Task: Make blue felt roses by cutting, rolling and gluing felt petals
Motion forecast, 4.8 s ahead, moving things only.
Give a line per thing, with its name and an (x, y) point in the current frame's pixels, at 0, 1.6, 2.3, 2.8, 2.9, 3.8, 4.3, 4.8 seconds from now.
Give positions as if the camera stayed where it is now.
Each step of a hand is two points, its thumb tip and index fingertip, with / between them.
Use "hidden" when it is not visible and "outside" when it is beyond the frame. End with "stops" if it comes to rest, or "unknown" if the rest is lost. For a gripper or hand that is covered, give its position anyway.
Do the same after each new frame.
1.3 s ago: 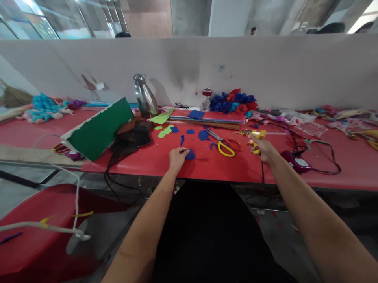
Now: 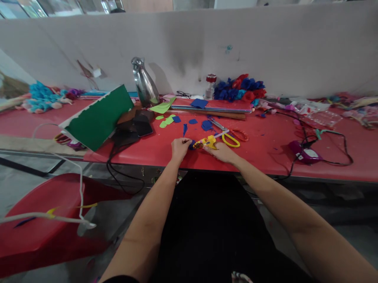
yellow hot glue gun: (208, 142) (259, 134) stops
blue felt rosebud on a stem: (190, 142) (196, 140) (196, 130) (196, 125) (197, 125) stops
blue felt petal: (192, 146) (192, 146) (212, 137) (204, 126) stops
left hand: (191, 141)/(192, 141) (202, 139)/(201, 139) (197, 133)/(199, 137) (197, 126)/(197, 131) (198, 127)/(197, 131) stops
right hand: (203, 148)/(208, 152) (229, 132)/(228, 131) (215, 134)/(215, 135) (206, 124)/(206, 126) (205, 124)/(205, 125) stops

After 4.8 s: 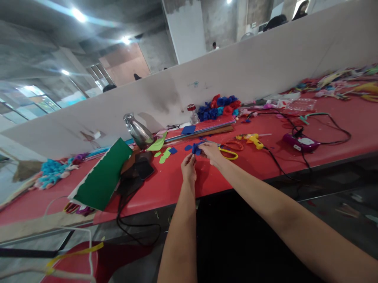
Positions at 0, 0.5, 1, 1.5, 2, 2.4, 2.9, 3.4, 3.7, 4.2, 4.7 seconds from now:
blue felt rosebud on a stem: (194, 150) (195, 150) (195, 150) (199, 150) (199, 150) (197, 146) (193, 136) (195, 135) (198, 135) stops
blue felt petal: (197, 149) (200, 148) (200, 148) (202, 148) (203, 148) (200, 144) (197, 135) stops
left hand: (195, 155)/(193, 154) (196, 155)/(194, 154) (195, 155)/(194, 153) (199, 156)/(198, 155) (199, 156)/(197, 154) (197, 150)/(195, 150) (194, 140)/(192, 140) (196, 139)/(195, 140) stops
right hand: (198, 146)/(199, 147) (201, 156)/(200, 152) (202, 157)/(201, 153) (207, 153)/(203, 147) (210, 145)/(208, 144) (202, 143)/(203, 144) (198, 132)/(200, 134) (203, 130)/(205, 132) (202, 131)/(203, 134) (201, 131)/(202, 134) (201, 137)/(201, 136)

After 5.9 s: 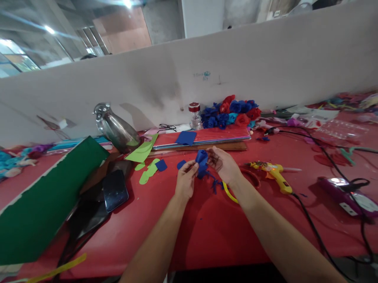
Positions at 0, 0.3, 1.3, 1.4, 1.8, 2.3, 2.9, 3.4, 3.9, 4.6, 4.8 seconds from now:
right hand: (212, 148)/(208, 152) (201, 161)/(202, 160) (198, 162)/(199, 163) (198, 161)/(199, 162) (201, 159)/(202, 161) (199, 161)/(200, 162) (196, 164)/(197, 162) (197, 165)/(201, 165) (193, 168)/(196, 162) (197, 164)/(196, 164) (198, 162)/(196, 163)

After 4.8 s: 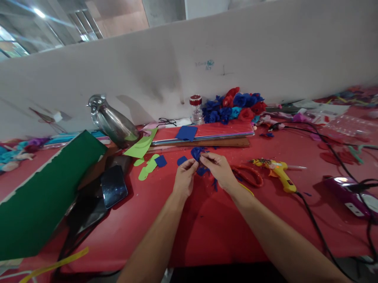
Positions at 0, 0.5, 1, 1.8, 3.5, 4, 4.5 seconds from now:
yellow hot glue gun: (278, 170) (278, 170) (278, 170) (276, 168) (220, 169) (234, 166) (282, 160)
right hand: (200, 159)/(197, 159) (200, 161)/(199, 158) (231, 155)/(228, 155) (277, 175)/(284, 178) (217, 171)/(221, 179) (229, 169)/(238, 179) (283, 162)/(291, 167)

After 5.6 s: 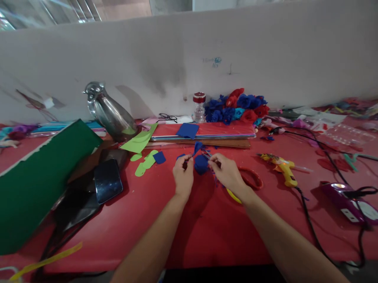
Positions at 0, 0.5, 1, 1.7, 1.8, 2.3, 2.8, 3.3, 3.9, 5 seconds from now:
blue felt rosebud on a stem: (198, 148) (207, 152) (207, 151) (203, 149) (205, 149) (202, 152) (201, 152) (201, 153) (202, 153) (201, 160)
blue felt petal: (200, 146) (208, 151) (209, 149) (204, 147) (205, 148) (202, 150) (201, 151) (201, 152) (202, 152) hidden
left hand: (191, 158)/(193, 157) (198, 164)/(202, 161) (200, 162)/(202, 160) (203, 161)/(199, 162) (204, 162)/(200, 164) (200, 160)/(196, 159) (200, 161)/(197, 162) (200, 162)/(198, 162) (203, 162)/(200, 159) (205, 165)/(205, 162)
right hand: (210, 163)/(208, 164) (201, 160)/(205, 162) (204, 159)/(206, 163) (203, 160)/(202, 159) (203, 161)/(202, 159) (201, 163)/(200, 162) (201, 164)/(199, 164) (203, 164)/(199, 166) stops

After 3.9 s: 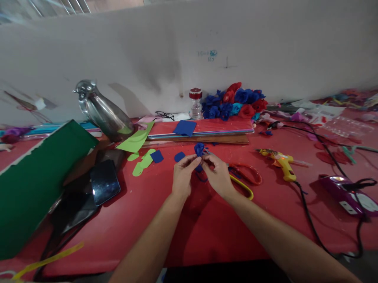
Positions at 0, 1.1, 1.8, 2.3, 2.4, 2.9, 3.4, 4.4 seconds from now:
blue felt rosebud on a stem: (199, 150) (199, 158) (181, 146) (183, 147) (184, 148) (188, 149) (181, 148) (184, 150)
blue felt petal: (199, 167) (199, 167) (199, 167) (199, 167) (202, 161) (207, 165) (218, 159) (209, 153)
yellow-handled scissors: (237, 182) (237, 182) (229, 179) (241, 170) stops
left hand: (201, 160)/(198, 156) (203, 163)/(203, 159) (184, 153)/(183, 154) (185, 155)/(181, 155) (186, 155)/(182, 156) (192, 157)/(187, 159) (194, 157)/(192, 155) (197, 158)/(194, 155)
right hand: (201, 161)/(198, 162) (203, 162)/(198, 162) (219, 162)/(214, 157) (204, 164)/(202, 161) (202, 164)/(201, 161) (205, 161)/(201, 163) (208, 154)/(205, 158) (210, 153)/(209, 154)

